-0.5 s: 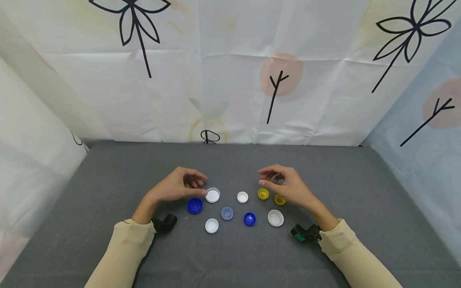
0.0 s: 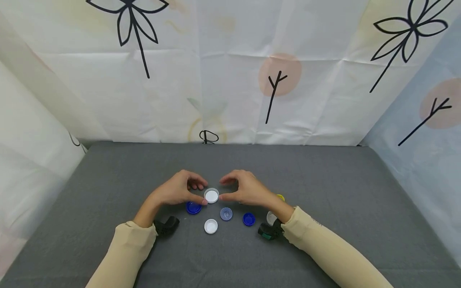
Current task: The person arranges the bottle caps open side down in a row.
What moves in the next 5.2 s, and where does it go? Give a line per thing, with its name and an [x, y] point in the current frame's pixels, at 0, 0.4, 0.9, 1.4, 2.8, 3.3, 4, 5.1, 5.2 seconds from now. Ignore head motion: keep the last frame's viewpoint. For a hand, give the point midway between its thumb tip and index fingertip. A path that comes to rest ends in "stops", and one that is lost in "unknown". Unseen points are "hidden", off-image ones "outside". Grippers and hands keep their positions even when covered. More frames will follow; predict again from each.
translucent bottle cap with white liner: [211, 195] [212, 195] [225, 180] [243, 162] [239, 161] [237, 163] [237, 167] [208, 156] [206, 156]
left hand: [206, 195] [206, 196] [219, 182] [235, 164] [231, 160] [232, 164] [237, 169] [206, 157] [204, 157]
right hand: [218, 191] [211, 198] [224, 183] [243, 167] [245, 163] [242, 166] [241, 169] [243, 174] [245, 176]

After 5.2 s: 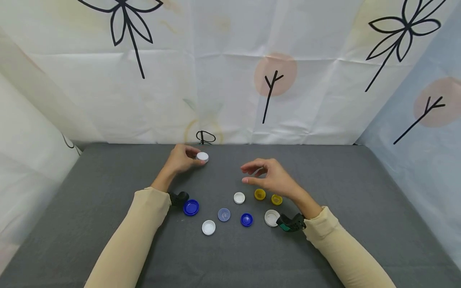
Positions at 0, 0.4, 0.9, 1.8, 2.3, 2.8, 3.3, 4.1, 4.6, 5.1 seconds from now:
small white printed bottle cap: [239, 198] [239, 198] [239, 198] [239, 198] [239, 197] [240, 196] [239, 190] [241, 184] [240, 180] [243, 180]
left hand: [201, 158] [197, 157] [206, 157] [237, 197] [238, 200] [239, 200] [238, 194] [236, 186] stops
right hand: [242, 176] [243, 183] [240, 191] [240, 200] [239, 201] [240, 199] [239, 194] [241, 187] [244, 183] [246, 185]

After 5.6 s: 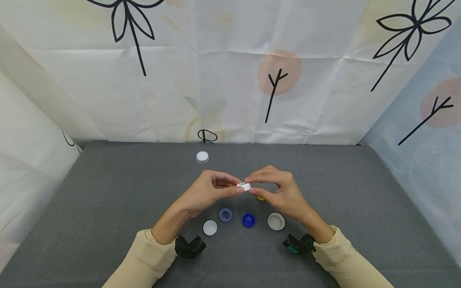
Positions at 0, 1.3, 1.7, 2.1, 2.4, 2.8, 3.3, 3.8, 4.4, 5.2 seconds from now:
small white printed bottle cap: [244, 186] [221, 154] [221, 156] stops
yellow bottle cap: [261, 197] [261, 197] [261, 197] [261, 197] [261, 197] [261, 197] [263, 192] [257, 183] [251, 181] [249, 179]
left hand: [242, 189] [221, 156] [220, 158] [221, 157] [238, 163] [258, 191] [260, 194] [253, 185] [245, 182] [243, 182]
right hand: [247, 189] [255, 182] [255, 182] [258, 183] [262, 187] [263, 196] [262, 196] [257, 186] [251, 186] [253, 182]

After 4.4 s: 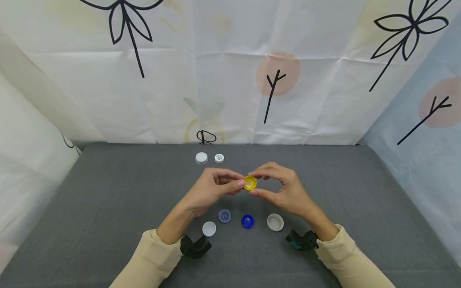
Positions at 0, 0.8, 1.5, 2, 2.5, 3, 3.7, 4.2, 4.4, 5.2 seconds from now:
yellow bottle cap: [249, 182] [247, 180] [246, 181] [246, 180] [240, 158] [237, 157] stops
yellow bottle cap with dark print: [278, 202] [278, 202] [278, 202] [278, 202] [278, 202] [278, 202] [278, 202] [278, 202] [278, 202] [273, 193]
left hand: [243, 183] [242, 183] [243, 183] [245, 182] [239, 160] [236, 158] [238, 158] [269, 185] [274, 194] [270, 197]
right hand: [250, 187] [251, 183] [250, 185] [248, 182] [240, 161] [237, 159] [243, 160] [270, 182] [280, 193] [274, 197]

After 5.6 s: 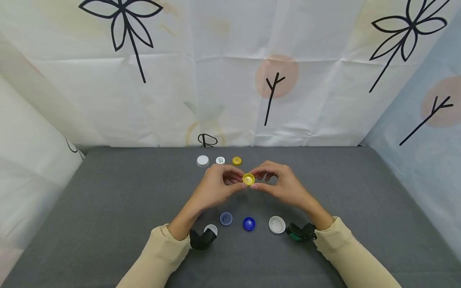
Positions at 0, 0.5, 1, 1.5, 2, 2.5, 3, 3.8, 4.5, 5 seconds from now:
yellow bottle cap with dark print: [249, 179] [235, 174] [237, 175] [235, 176] [237, 173] [237, 173] [237, 175] [238, 173] [239, 175] [246, 157]
left hand: [246, 183] [232, 177] [231, 175] [230, 177] [232, 174] [232, 175] [233, 176] [236, 177] [236, 178] [244, 160]
right hand: [250, 183] [236, 177] [237, 178] [235, 179] [238, 174] [238, 175] [237, 176] [239, 176] [239, 178] [246, 159]

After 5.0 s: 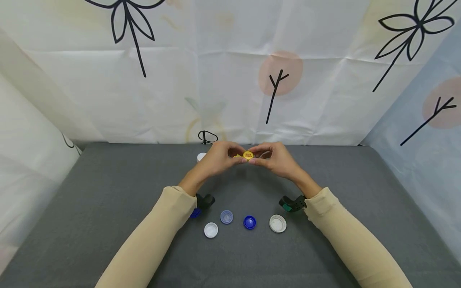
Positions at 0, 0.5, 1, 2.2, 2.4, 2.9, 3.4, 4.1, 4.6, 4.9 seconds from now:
large off-white bottle cap: [277, 223] [277, 223] [277, 223] [277, 223] [277, 223] [277, 223] [277, 223] [278, 220] [265, 190] [245, 177]
left hand: [246, 158] [252, 159] [251, 160] [248, 179] [250, 182] [268, 203] [276, 220] [274, 221] [262, 192] [242, 180]
right hand: [248, 158] [253, 158] [251, 161] [271, 180] [271, 182] [277, 189] [288, 223] [281, 222] [268, 193] [248, 182]

